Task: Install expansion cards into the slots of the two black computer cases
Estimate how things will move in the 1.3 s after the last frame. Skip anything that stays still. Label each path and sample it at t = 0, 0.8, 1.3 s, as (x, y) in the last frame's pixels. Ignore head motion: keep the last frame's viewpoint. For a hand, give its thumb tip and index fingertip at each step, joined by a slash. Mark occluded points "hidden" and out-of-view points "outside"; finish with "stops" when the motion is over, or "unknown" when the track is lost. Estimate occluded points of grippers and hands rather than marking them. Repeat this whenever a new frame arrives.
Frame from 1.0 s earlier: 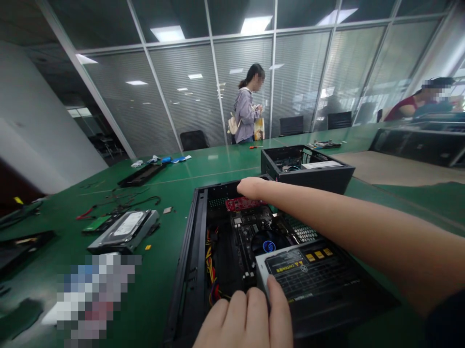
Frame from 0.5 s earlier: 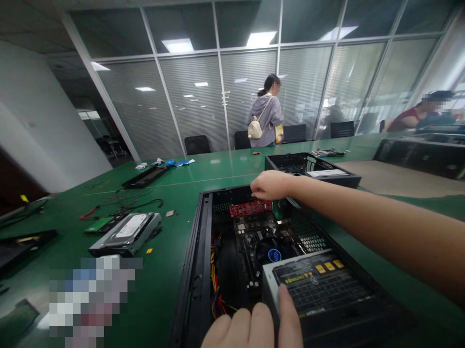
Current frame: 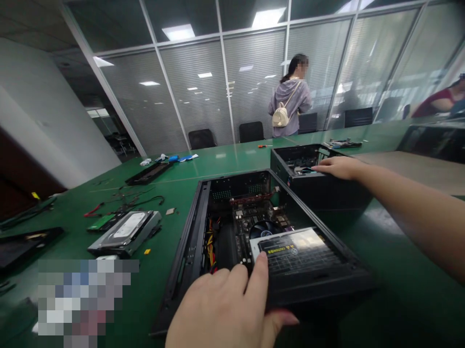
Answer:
black computer case with black CPU fan: (258, 246) (231, 178) (223, 164)
black computer case with teal CPU fan: (318, 179) (321, 176) (326, 191)
left hand: (277, 311)/(262, 261) (237, 180)/(229, 170) (229, 162)/(219, 158)
right hand: (314, 167)/(319, 169) (316, 170)/(319, 170) (328, 186)/(325, 185)

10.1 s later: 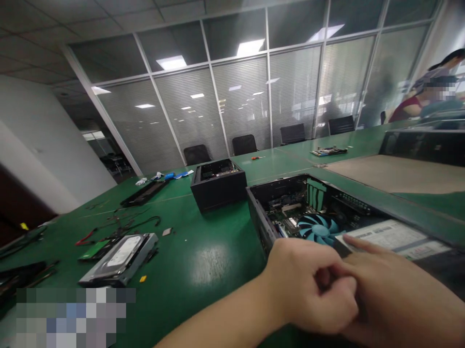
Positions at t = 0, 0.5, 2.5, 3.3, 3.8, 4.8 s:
black computer case with black CPU fan: (219, 185) (220, 183) (272, 298) (265, 297) (269, 294) (266, 277)
black computer case with teal CPU fan: (341, 242) (312, 195) (307, 184) (304, 184) (278, 190) (278, 190)
left hand: (346, 288)/(337, 287) (244, 183)/(233, 180) outside outside outside (226, 247)/(229, 252)
right hand: (332, 306)/(327, 292) (295, 215)/(304, 200) (288, 202)/(295, 188) (289, 201)/(297, 189) (241, 211)/(240, 205) (245, 225)/(237, 222)

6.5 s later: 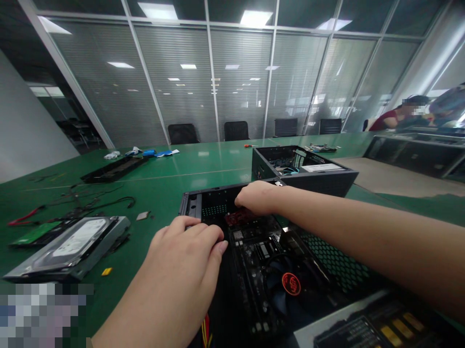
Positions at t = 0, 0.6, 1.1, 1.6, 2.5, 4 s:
black computer case with black CPU fan: (287, 273) (286, 274) (290, 278) (271, 285) (211, 189) (211, 177)
black computer case with teal CPU fan: (303, 171) (303, 171) (303, 171) (303, 171) (303, 171) (353, 214)
red expansion card: (243, 217) (245, 219) (246, 220) (225, 167) stops
left hand: (224, 242)/(224, 252) (224, 242)/(225, 251) (225, 241)/(225, 248) (224, 242)/(218, 254) (199, 211)/(192, 191) (211, 230)/(206, 236)
right hand: (248, 211)/(245, 209) (252, 213)/(245, 212) (255, 214)/(246, 212) outside (209, 206)/(210, 184) (298, 229)/(311, 216)

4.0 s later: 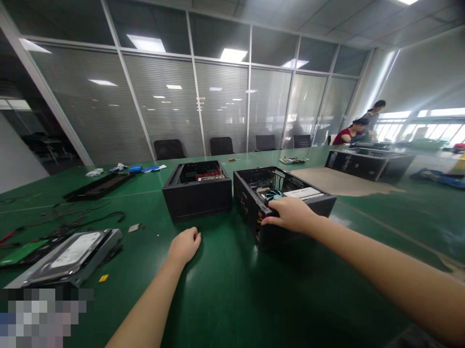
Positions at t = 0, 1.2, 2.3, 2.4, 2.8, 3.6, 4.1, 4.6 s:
black computer case with teal CPU fan: (282, 204) hidden (276, 259) stops
left hand: (200, 234)/(196, 241) (193, 224)/(199, 221) (203, 227)/(206, 231) stops

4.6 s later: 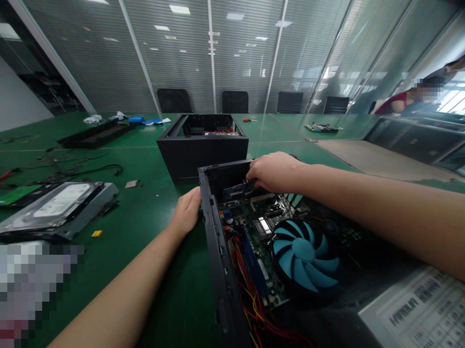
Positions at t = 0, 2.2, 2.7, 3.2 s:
black computer case with teal CPU fan: (312, 256) (317, 269) (359, 287) (333, 192)
left hand: (204, 192)/(209, 200) (199, 189)/(205, 185) (229, 212)/(230, 185) (238, 225)/(249, 217)

